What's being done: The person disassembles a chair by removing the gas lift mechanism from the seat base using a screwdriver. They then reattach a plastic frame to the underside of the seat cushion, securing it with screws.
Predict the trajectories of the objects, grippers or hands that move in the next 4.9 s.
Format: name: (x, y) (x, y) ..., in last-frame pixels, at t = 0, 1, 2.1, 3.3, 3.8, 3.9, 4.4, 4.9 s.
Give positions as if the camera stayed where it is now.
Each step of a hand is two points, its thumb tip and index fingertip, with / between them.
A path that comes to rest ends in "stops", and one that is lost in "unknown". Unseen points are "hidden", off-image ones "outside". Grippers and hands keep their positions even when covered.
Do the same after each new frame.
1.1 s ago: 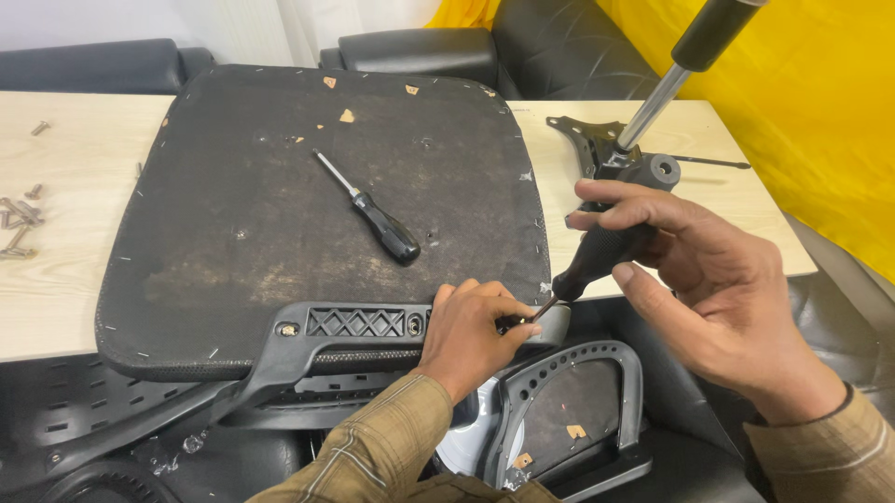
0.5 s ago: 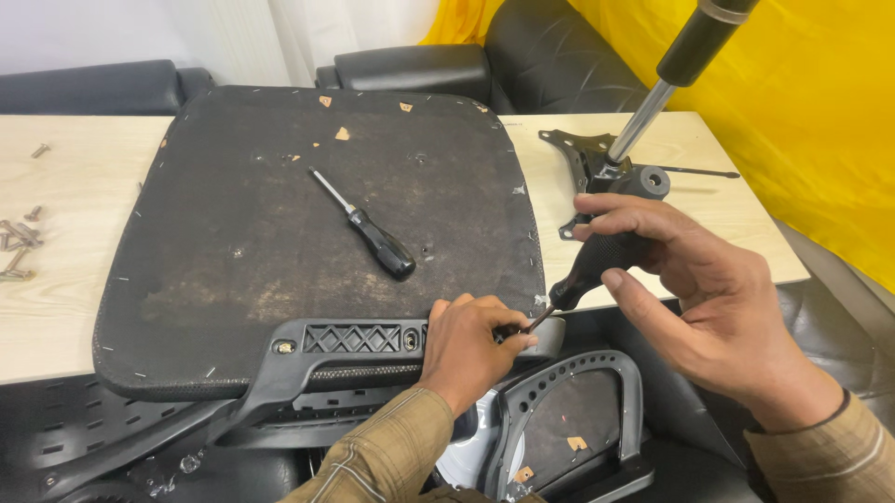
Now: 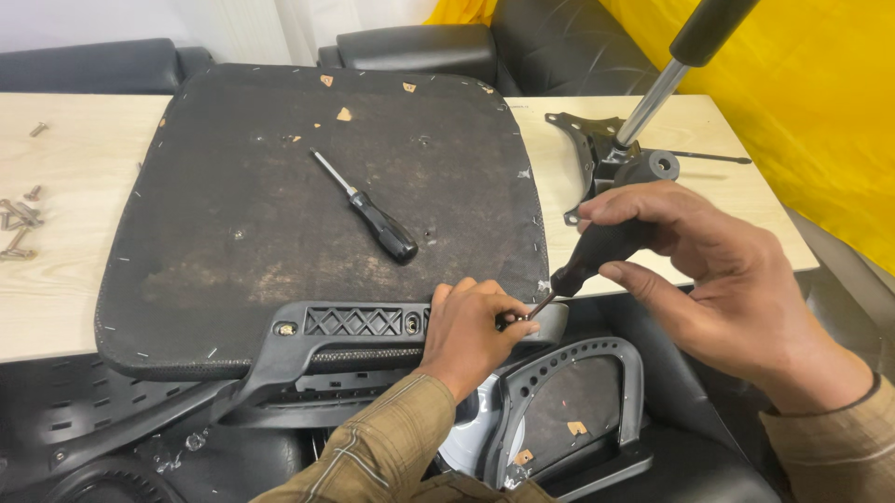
black-handled screwdriver with dark shaft: (587, 260) (586, 270) (582, 253) (582, 252) (577, 252) (580, 254) (579, 246) (607, 282)
right hand: (616, 274)/(601, 217) (627, 279)/(593, 244) (608, 250)/(596, 195) (623, 242)/(602, 184) (605, 252)/(591, 197) (621, 250)/(600, 198) (588, 255)/(589, 223) (629, 309)/(605, 277)

